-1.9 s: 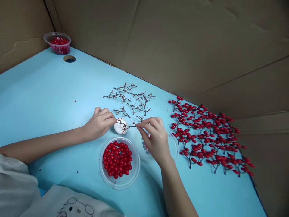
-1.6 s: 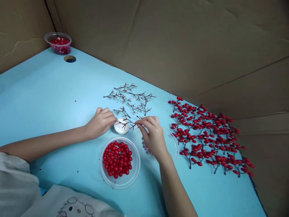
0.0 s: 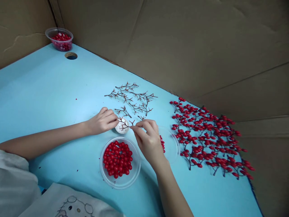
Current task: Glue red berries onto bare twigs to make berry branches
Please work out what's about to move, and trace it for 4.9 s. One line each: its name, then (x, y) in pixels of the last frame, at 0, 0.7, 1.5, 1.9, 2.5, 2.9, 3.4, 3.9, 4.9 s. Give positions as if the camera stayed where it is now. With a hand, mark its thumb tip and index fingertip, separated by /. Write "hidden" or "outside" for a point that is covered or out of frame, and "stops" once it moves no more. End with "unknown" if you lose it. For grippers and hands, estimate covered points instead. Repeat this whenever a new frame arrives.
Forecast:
left hand: (116, 121)/(115, 122) (114, 121)/(115, 123) (115, 118)/(117, 120) (117, 121)/(119, 122) (115, 118)/(116, 121) stops
right hand: (136, 128)/(129, 128) (132, 128)/(127, 128) (139, 125)/(136, 125) (141, 124)/(137, 125) (133, 128)/(131, 132) (136, 127)/(133, 131) (135, 122)/(135, 129) (133, 120)/(133, 126) (133, 123)/(130, 125)

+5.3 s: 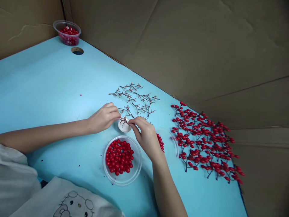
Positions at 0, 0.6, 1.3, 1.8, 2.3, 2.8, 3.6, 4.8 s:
brown branching twig: (125, 121) (123, 121) (132, 120) (130, 121) (121, 123) (137, 126) outside (134, 142)
left hand: (120, 117)/(120, 120) (118, 117)/(118, 120) (120, 116)/(122, 118) (121, 118)/(122, 120) (117, 122)/(115, 125) (121, 123)/(123, 124) (161, 184)/(160, 185) (132, 148)/(130, 156)
right hand: (132, 122)/(127, 125) (129, 120)/(125, 122) (144, 121)/(140, 121) (143, 125)/(137, 124) (125, 124)/(123, 125) (157, 130)/(150, 129) outside (158, 184)/(153, 180)

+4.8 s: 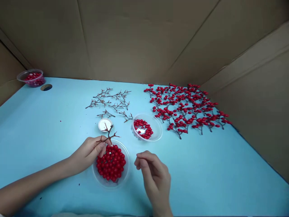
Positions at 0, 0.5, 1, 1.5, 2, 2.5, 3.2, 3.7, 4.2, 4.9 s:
brown branching twig: (109, 135) (107, 131) (111, 139) (114, 146) (111, 173) (111, 178) (111, 178) (110, 175) (103, 136) (104, 123)
round red berry: hidden hidden hidden (133, 160) (107, 146) (103, 154) (102, 158) (102, 155) (89, 128) (90, 123)
left hand: (106, 141)/(111, 149) (100, 134)/(104, 139) (101, 138)/(97, 147) (101, 142)/(99, 150) (104, 163)/(93, 170) (104, 166)/(94, 175) (103, 165)/(93, 175) (101, 160)/(92, 172) (91, 136)/(89, 148) (94, 128)/(95, 138)
right hand: (137, 159)/(132, 158) (110, 161)/(107, 163) (107, 158)/(105, 157) (133, 160)/(124, 152) (110, 146)/(101, 143) (106, 153)/(98, 152) (106, 158)/(98, 156) (107, 155)/(98, 148) (110, 157)/(110, 157) (107, 162)/(106, 164)

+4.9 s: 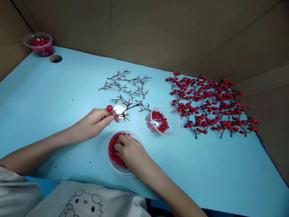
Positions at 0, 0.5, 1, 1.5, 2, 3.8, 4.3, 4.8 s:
brown branching twig: (126, 110) (126, 112) (129, 114) (134, 129) (136, 132) (134, 129) (131, 126) (136, 131)
round red berry: (110, 108) (110, 109) (112, 113) (119, 127) (121, 131) (116, 125) (116, 121) (119, 127)
round red berry: hidden hidden hidden (129, 139) (129, 142) (121, 130) (120, 126) (124, 134)
left hand: (114, 115)/(114, 125) (116, 116)/(116, 127) (116, 119)/(109, 129) (120, 131)/(115, 136) (120, 133)/(114, 138) (118, 129)/(114, 134) (117, 125)/(109, 136) (119, 130)/(115, 136)
right hand: (119, 148)/(118, 149) (121, 148)/(120, 150) (123, 156)/(122, 158) (130, 137)/(129, 138) (131, 141)/(131, 144) (146, 174)/(138, 174) (116, 145)/(114, 145) (122, 140)/(119, 140)

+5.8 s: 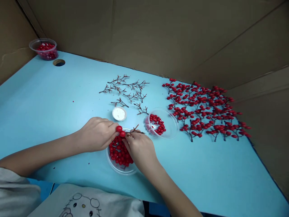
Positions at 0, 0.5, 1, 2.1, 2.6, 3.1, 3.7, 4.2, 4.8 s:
brown branching twig: (133, 132) (132, 131) (137, 149) (140, 172) (139, 169) (140, 159) (137, 141) (136, 138) (136, 138)
round red berry: (119, 129) (119, 128) (120, 144) (121, 152) (121, 151) (120, 142) (119, 131) stops
round red berry: (122, 134) (122, 132) (124, 150) (123, 162) (123, 160) (122, 150) (122, 138) (122, 135) (122, 137)
round red berry: hidden hidden (149, 139) (129, 154) (128, 154) (127, 145) (125, 134) (125, 131) (124, 131)
round red berry: hidden hidden hidden hidden hidden hidden hidden (138, 143) (158, 144)
left hand: (118, 130)/(112, 133) (117, 128)/(111, 131) (120, 140)/(113, 143) (121, 159)/(111, 162) (122, 157)/(111, 162) (123, 148)/(113, 155) (123, 137)/(110, 146) (121, 135)/(108, 144) (120, 136)/(113, 143)
right hand: (126, 137)/(126, 139) (123, 140)/(122, 143) (150, 140)/(146, 136) (129, 159)/(128, 155) (127, 160)/(125, 155) (133, 144)/(128, 134) (127, 143)/(127, 147) (138, 145)/(135, 143) (156, 144)/(156, 142)

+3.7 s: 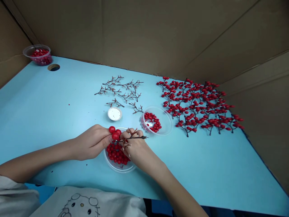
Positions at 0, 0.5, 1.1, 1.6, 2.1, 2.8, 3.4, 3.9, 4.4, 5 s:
brown branching twig: (129, 139) (128, 135) (129, 136) (129, 139) (127, 139) (123, 144) stops
round red berry: (112, 130) (111, 127) (112, 129) (115, 137) (111, 134) hidden hidden hidden hidden hidden
round red berry: (116, 136) (115, 133) (116, 136) (119, 141) (116, 139) hidden hidden hidden hidden hidden
round red berry: hidden (133, 141) (151, 140) (146, 136) (142, 141) (131, 150) (130, 140) (126, 144) stops
left hand: (116, 135)/(104, 145) (114, 133)/(102, 143) (114, 134)/(108, 142) (115, 138)/(111, 142) (118, 139)/(125, 129) (121, 141)/(123, 146) (120, 145)/(121, 149) (118, 144)/(120, 150) (118, 143)/(119, 150) (118, 142)/(118, 148)
right hand: (123, 142)/(124, 146) (133, 143)/(130, 141) (149, 140)/(149, 138) (145, 137)/(145, 133) (139, 142)/(143, 139) (128, 149)/(130, 148) (132, 142)/(126, 135) (127, 146)/(120, 139) (127, 146)/(120, 138) (126, 145)/(122, 135)

